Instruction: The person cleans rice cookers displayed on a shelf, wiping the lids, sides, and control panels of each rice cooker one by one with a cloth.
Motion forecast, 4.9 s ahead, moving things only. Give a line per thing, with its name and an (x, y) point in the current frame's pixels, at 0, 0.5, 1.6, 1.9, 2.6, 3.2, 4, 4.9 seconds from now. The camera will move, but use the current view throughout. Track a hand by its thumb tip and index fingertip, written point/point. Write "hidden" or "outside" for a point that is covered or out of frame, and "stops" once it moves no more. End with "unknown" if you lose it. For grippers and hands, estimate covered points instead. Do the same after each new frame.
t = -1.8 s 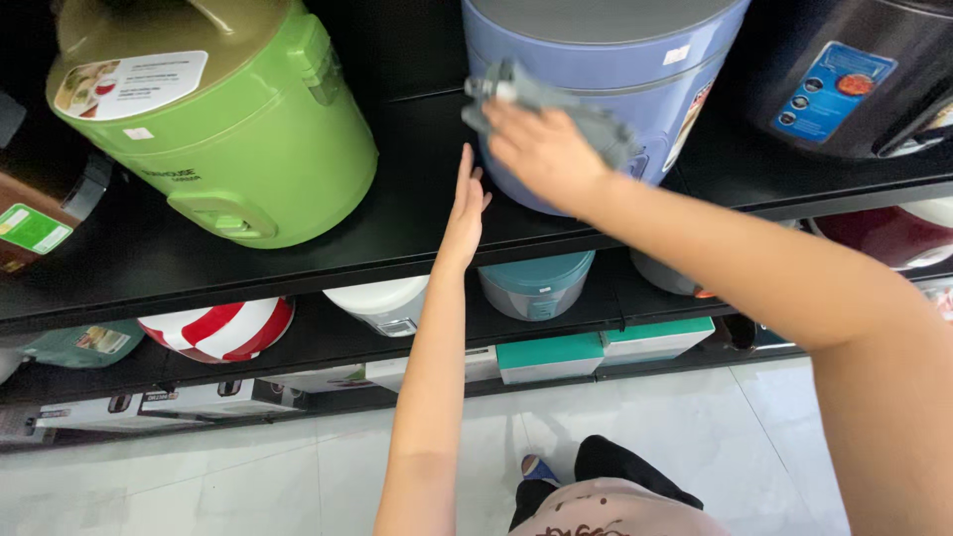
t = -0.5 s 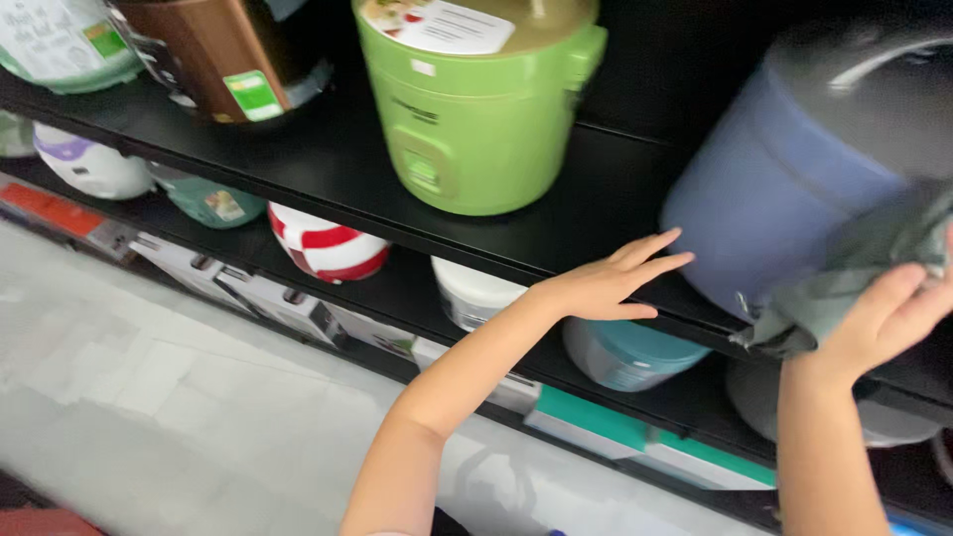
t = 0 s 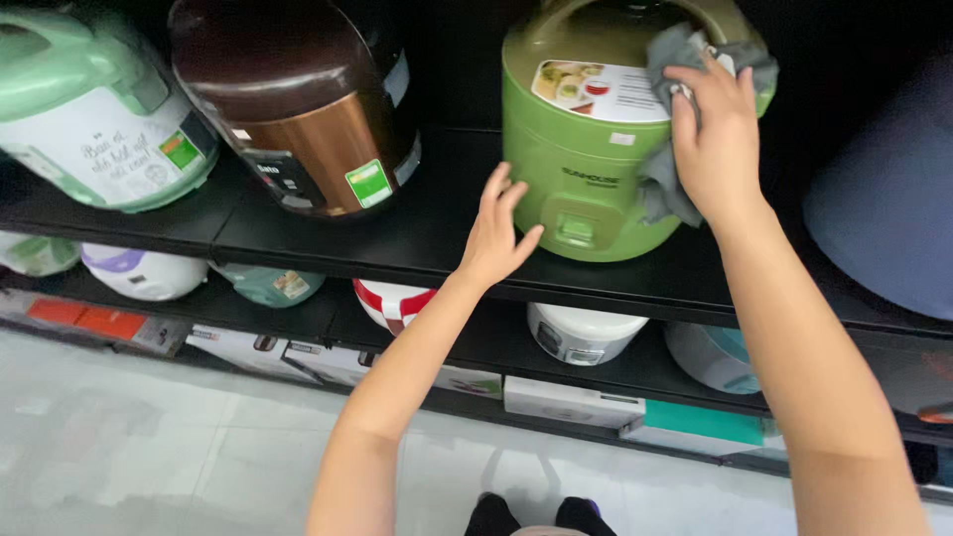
gray cleaning cloth: (697, 104) (625, 104) (667, 111) (684, 125) (608, 124) (589, 118) (631, 125) (563, 278)
left hand: (542, 237)/(529, 191) (538, 245)/(507, 179) (488, 191)/(489, 168) (498, 196)/(500, 179) (522, 213)/(496, 164) (492, 189)/(503, 166) (476, 179)/(506, 162) (486, 177)/(505, 159)
right hand: (691, 92)/(692, 61) (551, 80)/(575, 54) (654, 108)/(642, 92) (667, 100)/(652, 81) (573, 133)/(559, 98) (528, 128)/(531, 91) (597, 151)/(572, 119) (593, 262)/(619, 256)

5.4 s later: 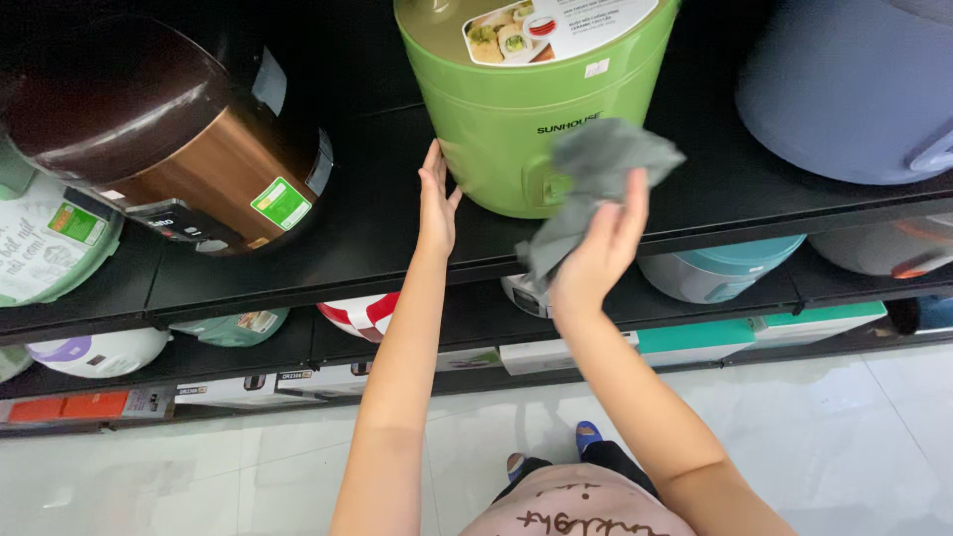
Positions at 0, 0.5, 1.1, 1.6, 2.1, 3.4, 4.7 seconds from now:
gray cleaning cloth: (596, 186) (550, 216) (580, 222) (569, 173) (505, 226) (427, 182) hidden
brown and copper Sato rice cooker: (171, 134) (171, 134) (171, 134) (171, 134) (171, 134) (260, 113) (247, 101)
left hand: (419, 167)/(436, 138) (417, 170)/(434, 142) (423, 172)/(434, 144) (412, 174)/(424, 146) (417, 182)/(422, 160) (218, 185)/(236, 162) (304, 232)/(214, 159)
right hand: (591, 204)/(614, 168) (520, 233)/(508, 203) (567, 243)/(562, 217) (547, 194)/(537, 164) (487, 249)/(468, 228) (421, 150)/(415, 124) unknown

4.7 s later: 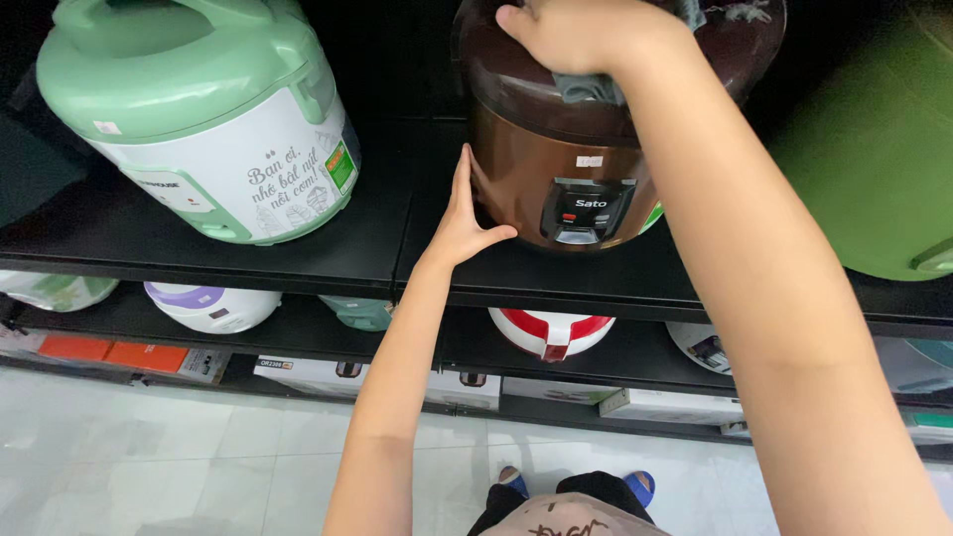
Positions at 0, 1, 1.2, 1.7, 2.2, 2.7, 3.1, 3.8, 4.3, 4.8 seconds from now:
gray cleaning cloth: hidden (718, 49) (723, 59) (754, 101) (650, 124) (590, 178) (707, 219) (507, 286) (634, 229) (644, 177)
brown and copper Sato rice cooker: (596, 112) (580, 106) (591, 109) (609, 126) (636, 144) (619, 142) (622, 151) (612, 146) stops
left hand: (519, 236)/(464, 145) (509, 236)/(458, 144) (512, 239)/(461, 149) (539, 236)/(493, 152) (515, 194)/(518, 159) (492, 193)/(501, 162) (497, 192)/(502, 161) (503, 197)/(497, 158) stops

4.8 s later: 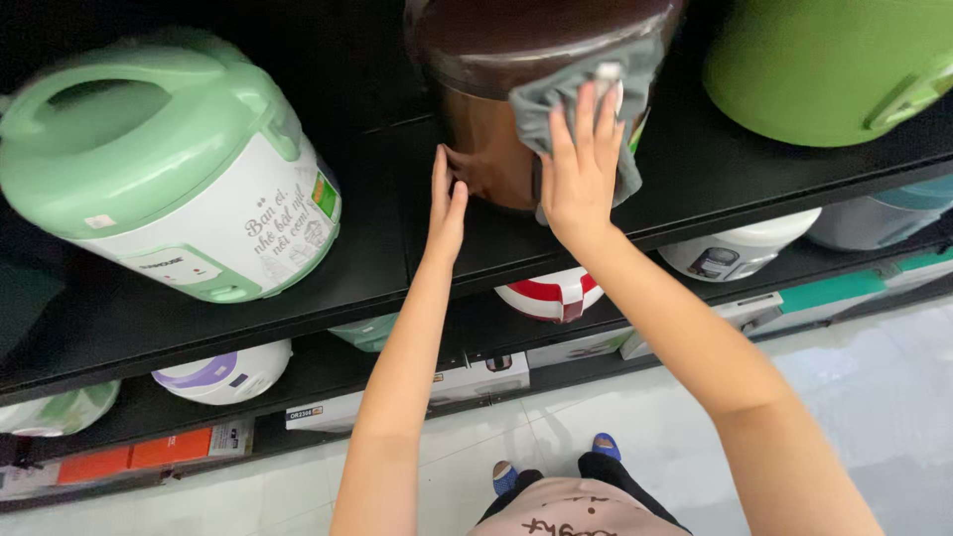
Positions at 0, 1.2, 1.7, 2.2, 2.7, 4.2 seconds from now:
gray cleaning cloth: (584, 112) (473, 98) (555, 12) (680, 52) (594, 201) (442, 245)
brown and copper Sato rice cooker: (543, 86) (534, 73) (534, 74) (535, 83) (536, 101) (549, 148)
mint green and white rice cooker: (176, 167) (176, 167) (176, 167) (176, 167) (176, 167) (193, 201)
left hand: (463, 181)/(441, 148) (473, 196)/(422, 155) (494, 207)/(434, 149) (495, 208)/(435, 152) (499, 201)/(442, 150) (249, 282)/(191, 223)
right hand: (550, 160)/(553, 115) (432, 147)/(422, 126) outside outside (615, 181)/(614, 162) (457, 219)/(438, 203)

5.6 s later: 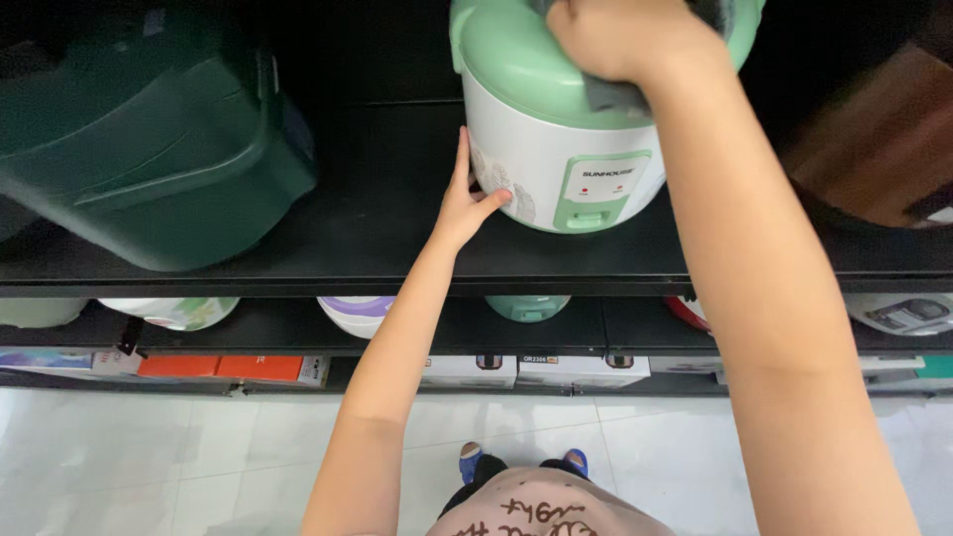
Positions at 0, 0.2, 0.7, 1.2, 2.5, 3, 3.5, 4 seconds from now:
gray cleaning cloth: hidden (618, 61) (751, 52) outside (710, 108) (697, 116) (493, 152) (565, 240)
mint green and white rice cooker: (581, 101) (584, 96) (593, 85) (595, 86) (578, 87) (568, 83) (577, 64) (561, 69)
left hand: (511, 195)/(463, 128) (509, 193)/(461, 127) (510, 194)/(459, 131) (508, 194)/(458, 128) (501, 193)/(458, 129) (490, 189)/(453, 134) (435, 168)/(460, 135) (437, 162)/(444, 126)

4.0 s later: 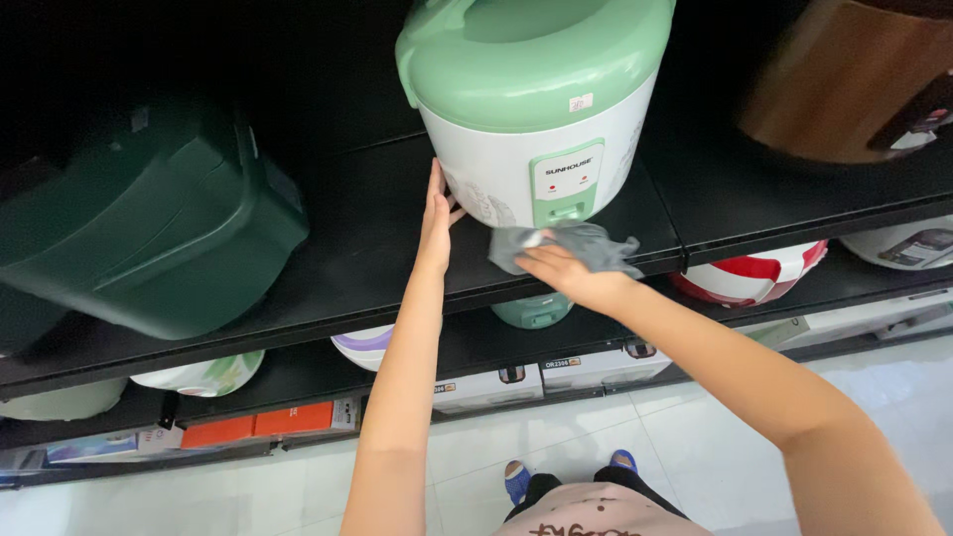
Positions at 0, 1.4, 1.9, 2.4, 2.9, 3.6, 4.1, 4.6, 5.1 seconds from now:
gray cleaning cloth: (566, 247) (595, 141) (634, 167) (543, 269) (325, 295) (289, 287) (314, 281) (328, 290) (346, 271)
mint green and white rice cooker: (533, 92) (540, 91) (550, 92) (549, 113) stops
dark green Nagakawa rice cooker: (152, 220) (152, 220) (152, 220) (152, 220) (152, 220) (199, 208) (216, 201) (241, 197) (245, 188)
left hand: (435, 193)/(435, 160) (444, 189)/(439, 156) (455, 187)/(442, 155) (435, 193)/(435, 168) (104, 343)/(99, 334) (38, 266)/(88, 244) (98, 290)/(118, 285) (112, 265)/(150, 242) (142, 275)/(135, 251)
right hand: (553, 273)/(523, 256) (566, 166)/(567, 118) (668, 130)/(647, 111) (573, 247)/(580, 222) (327, 261)/(321, 244) (283, 265)/(286, 248) (306, 234)/(313, 214) (328, 261)/(338, 244) (341, 222)/(345, 207)

